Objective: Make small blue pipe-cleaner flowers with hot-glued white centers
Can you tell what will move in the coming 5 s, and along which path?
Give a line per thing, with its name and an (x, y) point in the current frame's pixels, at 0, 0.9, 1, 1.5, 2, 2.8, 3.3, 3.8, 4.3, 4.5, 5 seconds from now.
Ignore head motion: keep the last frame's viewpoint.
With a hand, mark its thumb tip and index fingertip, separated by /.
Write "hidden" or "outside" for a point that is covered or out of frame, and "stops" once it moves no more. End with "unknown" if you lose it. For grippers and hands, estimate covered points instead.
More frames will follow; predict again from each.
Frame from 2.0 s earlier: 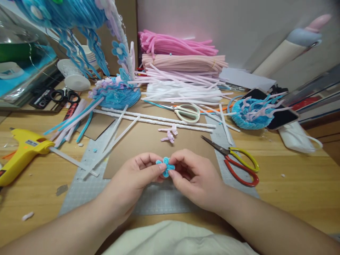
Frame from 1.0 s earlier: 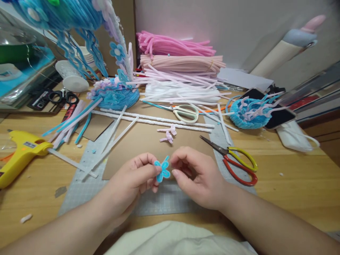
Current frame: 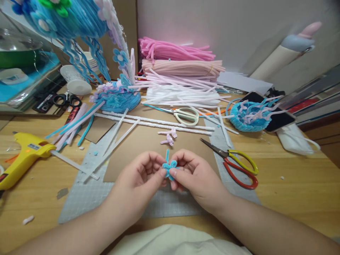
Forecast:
left hand: (170, 169)/(168, 168) (168, 169)/(164, 179) (169, 169)/(167, 178) (162, 175)/(155, 187) (165, 174)/(163, 187) (166, 174)/(166, 184) (164, 175)/(161, 186) (167, 172)/(166, 180) (166, 174)/(162, 189) (167, 173)/(167, 181) (171, 170)/(166, 175)
right hand: (167, 171)/(171, 166) (169, 173)/(173, 167) (169, 171)/(174, 165) (166, 176)/(173, 171) (168, 176)/(170, 169) (168, 175)/(170, 171) (168, 175)/(171, 177) (168, 173)/(171, 171) (168, 176)/(171, 177) (170, 176)/(172, 178) (167, 169)/(170, 167)

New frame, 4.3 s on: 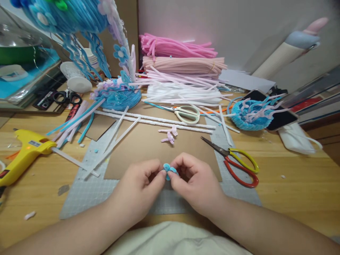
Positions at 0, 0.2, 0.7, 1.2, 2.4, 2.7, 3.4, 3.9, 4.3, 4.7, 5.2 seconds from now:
small blue pipe-cleaner flower: (169, 170) (170, 168) (170, 167) (171, 170) (169, 169) (167, 169) (166, 177) (166, 168) (172, 165) (172, 170) (173, 179)
left hand: (166, 171)/(162, 187) (168, 171)/(168, 178) (171, 167)/(167, 173) (167, 174)/(164, 184) (171, 165)/(167, 161) (170, 166)/(167, 165) (169, 175)/(172, 173) (169, 166)/(165, 162) (166, 159)/(168, 165) (169, 168)/(169, 170) (167, 176)/(171, 180)
right hand: (169, 174)/(171, 175) (170, 174)/(172, 175) (167, 167)/(170, 165) (165, 170)/(171, 168) (170, 168)/(166, 174) (172, 165)/(172, 167) (186, 171)/(172, 172) (184, 161)/(176, 154) (170, 165)/(171, 167) (173, 171)/(171, 169) (174, 181)/(174, 174)

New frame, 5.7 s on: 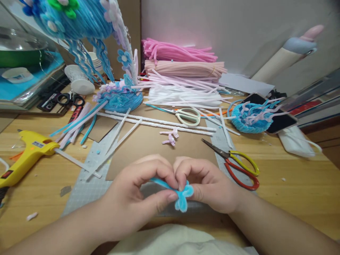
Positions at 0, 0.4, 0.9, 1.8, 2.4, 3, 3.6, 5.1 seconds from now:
small blue pipe-cleaner flower: (182, 196) (182, 201) (181, 203) (179, 189) (172, 170) (173, 176) (172, 174) (172, 166)
left hand: (176, 195)/(179, 194) (171, 197)/(181, 200) (171, 200)/(178, 203) (177, 187)/(171, 187) (176, 167)/(166, 170) (174, 169)/(170, 174) (172, 175)/(171, 176) (173, 167)/(167, 170)
right hand: (182, 195)/(182, 194) (181, 200)/(181, 199) (180, 202)/(181, 206) (183, 194)/(181, 188) (174, 165)/(174, 164) (172, 173)/(173, 172) (175, 176)/(173, 174) (170, 170)/(173, 165)

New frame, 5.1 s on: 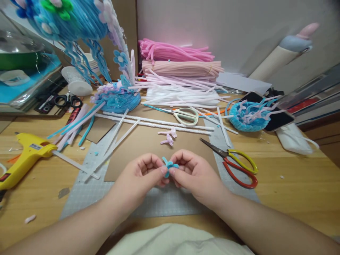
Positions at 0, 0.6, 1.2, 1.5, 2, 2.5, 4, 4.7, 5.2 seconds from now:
small blue pipe-cleaner flower: (169, 166) (168, 168) (168, 173) (168, 172) (168, 175) (170, 173) (159, 159) (157, 161) (155, 159)
white pipe cleaner: (223, 127) (223, 127) (223, 127) (223, 127) (223, 127) (223, 127) (223, 127) (210, 122) (200, 161)
left hand: (171, 167)/(165, 170) (166, 173)/(166, 171) (163, 179)/(159, 189) (163, 179)/(159, 189) (161, 182)/(154, 193) (167, 179)/(162, 188) (155, 165)/(148, 177) (156, 157)/(154, 157) (177, 186)/(170, 199)
right hand: (168, 170)/(171, 165) (169, 175)/(168, 175) (172, 180)/(171, 188) (172, 179)/(172, 187) (174, 181)/(181, 189) (174, 178)/(175, 184) (178, 157)/(174, 157) (210, 127)/(215, 116) (215, 148)/(234, 131)

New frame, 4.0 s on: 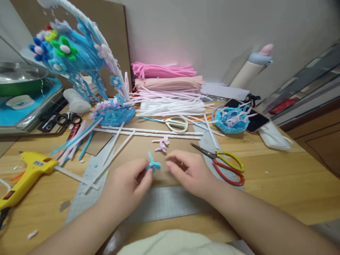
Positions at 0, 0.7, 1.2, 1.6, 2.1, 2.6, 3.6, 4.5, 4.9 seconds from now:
white pipe cleaner: (210, 130) (197, 129) (186, 165) (166, 187) (162, 186) (161, 188) (161, 184) (160, 184) (165, 188)
left hand: (151, 171)/(145, 182) (150, 163)/(148, 163) (169, 187)/(164, 200) (165, 186)/(166, 198) (165, 184)/(161, 192) (163, 186)/(158, 191) (154, 188)/(157, 202) (156, 183)/(159, 195) (158, 190)/(161, 203)
right hand: (170, 162)/(168, 162) (196, 133)/(200, 124) (195, 151)/(208, 136) (174, 187)/(166, 185) (173, 182)/(164, 187) (170, 183)/(164, 185) (169, 186)/(166, 192) (168, 196)/(170, 201) (168, 184)/(165, 189)

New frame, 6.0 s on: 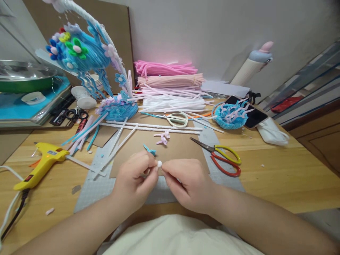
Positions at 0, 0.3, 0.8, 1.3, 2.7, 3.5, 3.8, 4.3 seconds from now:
white pipe cleaner: (160, 164) (160, 166) (164, 173) (182, 186) (191, 204) (164, 152) (177, 159) (173, 159)
left hand: (155, 165)/(158, 174) (155, 168)/(158, 173) (160, 173)/(158, 184) (158, 169)/(159, 178) (159, 176)/(165, 174) (163, 167)/(161, 175) (161, 171)/(161, 177) (157, 177)/(161, 183)
right hand: (167, 176)/(172, 187) (164, 176)/(170, 187) (168, 171)/(167, 176) (172, 174)/(170, 182) (162, 176)/(166, 173) (161, 172)/(164, 172) (160, 177)/(164, 173) (159, 175)/(165, 177)

